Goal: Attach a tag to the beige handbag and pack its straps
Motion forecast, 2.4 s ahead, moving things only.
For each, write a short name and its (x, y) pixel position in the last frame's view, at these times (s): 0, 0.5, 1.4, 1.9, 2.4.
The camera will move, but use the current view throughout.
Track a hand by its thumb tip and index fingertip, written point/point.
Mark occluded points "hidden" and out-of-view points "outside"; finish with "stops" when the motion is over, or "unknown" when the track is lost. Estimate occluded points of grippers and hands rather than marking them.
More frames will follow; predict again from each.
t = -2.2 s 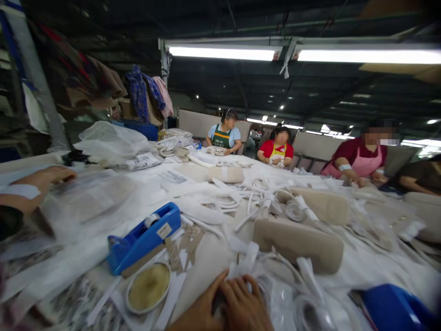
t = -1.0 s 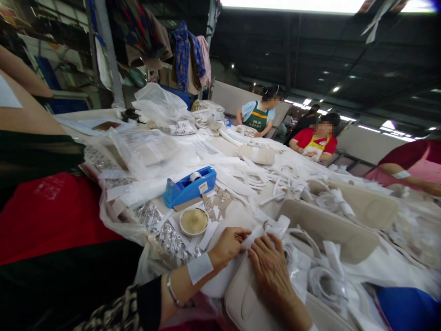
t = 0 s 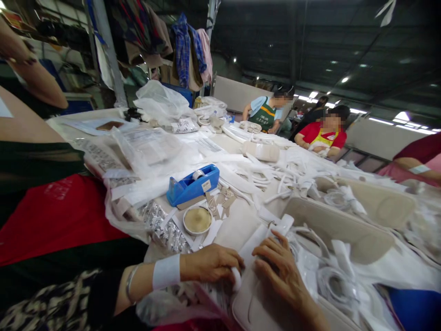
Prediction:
beige handbag with coiled straps: (286, 303) (284, 298) (301, 260) (301, 267) (301, 275)
left hand: (233, 276)/(246, 283) (247, 267)/(252, 257) unknown
right hand: (256, 260)/(254, 260) (261, 261)/(260, 258) (253, 251)/(251, 252) unknown

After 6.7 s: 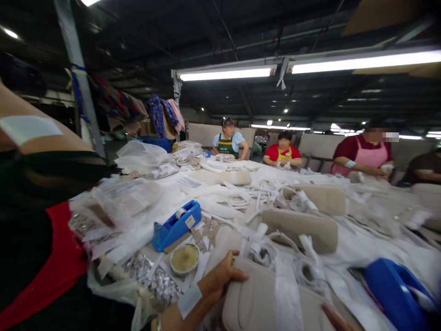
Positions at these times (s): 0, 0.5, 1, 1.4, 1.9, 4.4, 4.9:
beige handbag with coiled straps: (279, 299) (287, 325) (275, 312) (268, 314) (269, 309) (275, 286) (274, 316)
left hand: (245, 281)/(243, 256) (237, 297)/(239, 255) (231, 294)/(233, 248) (231, 281)/(228, 249) (235, 273)/(228, 248) (241, 268)/(236, 254) (241, 291)/(235, 260)

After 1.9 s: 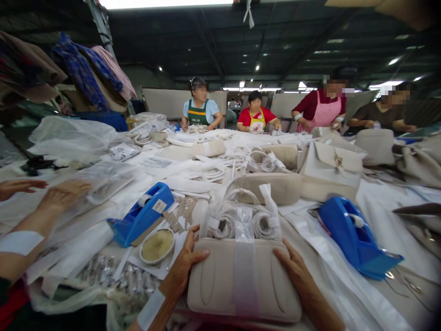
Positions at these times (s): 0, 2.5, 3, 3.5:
beige handbag with coiled straps: (244, 270) (248, 249) (248, 277) (267, 268)
left hand: (209, 252)/(201, 226) (214, 245)/(211, 230) (216, 265)/(210, 236) unknown

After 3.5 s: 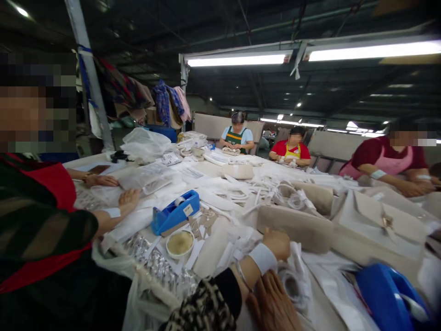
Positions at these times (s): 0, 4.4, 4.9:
right hand: (247, 293)/(249, 272) (205, 209)/(208, 209) (207, 188)/(211, 189)

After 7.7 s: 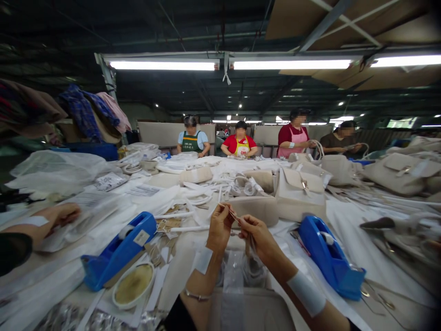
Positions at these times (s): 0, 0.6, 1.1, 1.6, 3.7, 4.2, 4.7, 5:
brown paper hang tag: (249, 245) (269, 226) (256, 233) (246, 239) (248, 243) (250, 240) (244, 230) (244, 232)
left hand: (231, 207)/(229, 208) (242, 225)/(241, 231) (237, 236)/(241, 239) (240, 241)/(241, 238) (240, 233)/(236, 234) (242, 237)/(239, 233) (237, 232)/(233, 228) (234, 232)/(230, 226)
right hand: (239, 219)/(241, 225) (248, 207)/(253, 212) unknown

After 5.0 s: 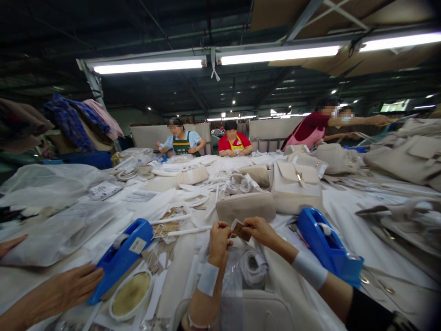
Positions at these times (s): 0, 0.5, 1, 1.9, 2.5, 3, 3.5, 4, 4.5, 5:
brown paper hang tag: (241, 231) (243, 234) (243, 235) (241, 239) (241, 231) (242, 216) (238, 224) (239, 224) (242, 229) (238, 233)
left hand: (231, 232)/(227, 226) (229, 232)/(227, 226) (227, 234)/(228, 226) (226, 229)/(233, 225) (226, 234)/(233, 234) (234, 247)/(241, 246) unknown
right hand: (244, 231)/(247, 234) (245, 233)/(241, 232) (244, 234)/(237, 233) (241, 240)/(234, 239) (241, 230)/(237, 229) (241, 216)/(242, 219) (238, 225)/(241, 227) (239, 225)/(242, 228) (243, 229)/(245, 230) (241, 232)/(240, 235)

